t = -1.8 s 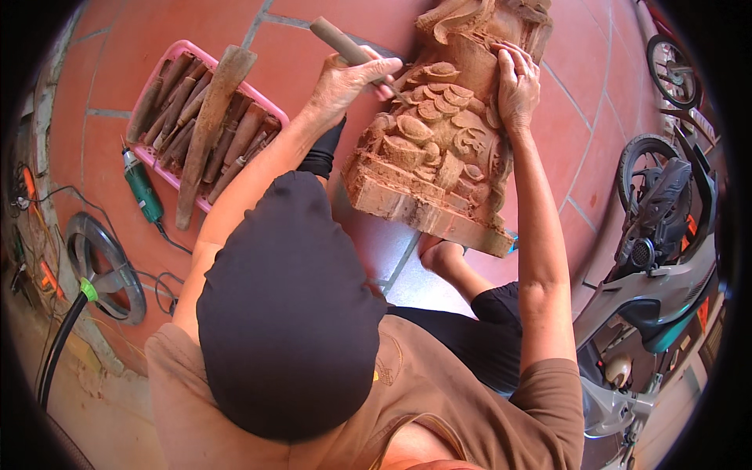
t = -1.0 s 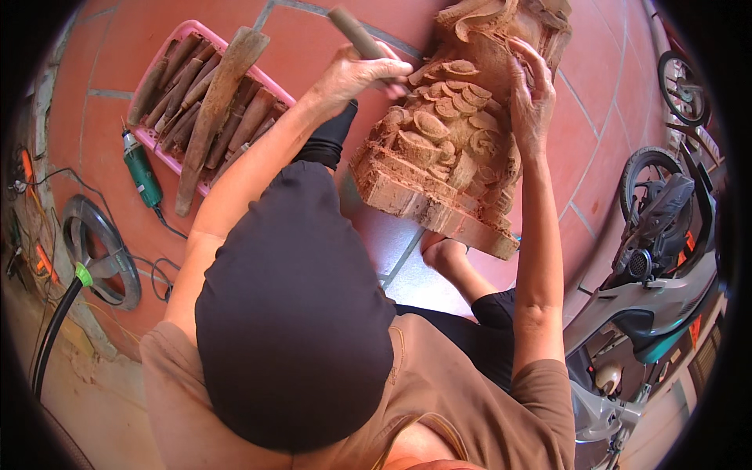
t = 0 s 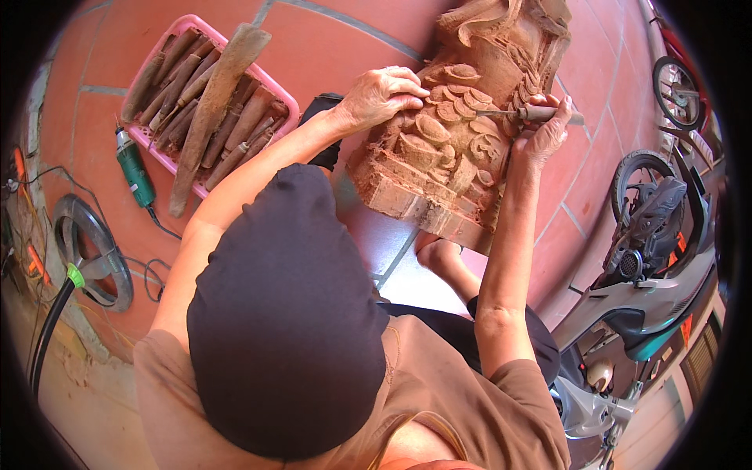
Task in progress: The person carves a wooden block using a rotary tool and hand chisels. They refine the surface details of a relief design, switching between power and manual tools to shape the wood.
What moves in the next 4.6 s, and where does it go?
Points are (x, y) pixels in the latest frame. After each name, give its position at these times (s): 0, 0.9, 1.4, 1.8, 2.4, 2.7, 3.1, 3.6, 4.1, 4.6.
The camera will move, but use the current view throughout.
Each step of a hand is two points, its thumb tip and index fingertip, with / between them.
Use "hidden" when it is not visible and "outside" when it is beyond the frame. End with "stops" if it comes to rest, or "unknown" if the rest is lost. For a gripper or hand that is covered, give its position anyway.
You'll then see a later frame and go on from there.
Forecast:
left hand: (418, 101)/(424, 92) (435, 80)/(436, 70) (437, 63)/(431, 61) (408, 38)/(405, 37) (405, 41)/(394, 38) (444, 54)/(436, 52) (444, 60)/(437, 59) (387, 89)/(377, 93) (403, 161)/(368, 145) (397, 152)/(382, 147)

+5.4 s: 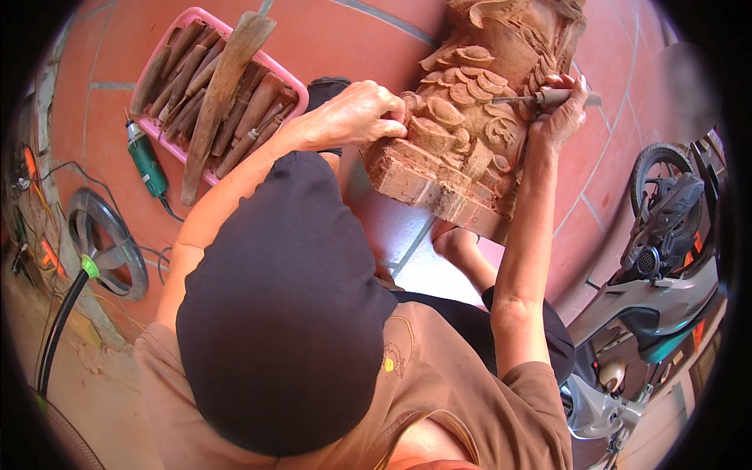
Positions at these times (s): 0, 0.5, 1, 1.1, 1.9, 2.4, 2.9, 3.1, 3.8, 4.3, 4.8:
left hand: (399, 130)/(391, 122) (395, 110)/(403, 96) (387, 86)/(372, 79) (392, 119)/(375, 114) (383, 103)/(389, 81) (384, 83)/(387, 81) (388, 122)/(410, 90) (388, 116)/(404, 95) (402, 101)/(398, 95) (393, 74)/(392, 67) (391, 119)/(393, 109)

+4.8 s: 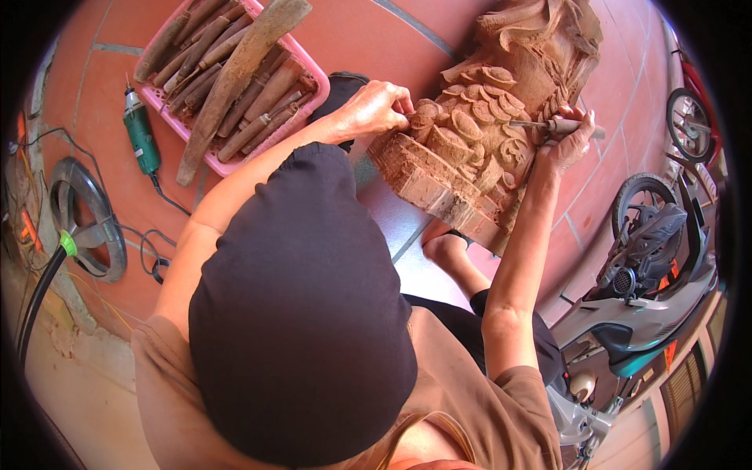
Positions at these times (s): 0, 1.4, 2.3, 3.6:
wooden-handled carving chisel: (557, 126) (553, 123) (537, 76) (432, 53)
left hand: (404, 122)/(406, 113) (401, 134)/(398, 134) (483, 103)/(495, 77) (471, 74)/(467, 71)
right hand: (590, 115)/(574, 109) (578, 112)/(561, 109) (532, 56)/(527, 58) (544, 97)/(561, 89)

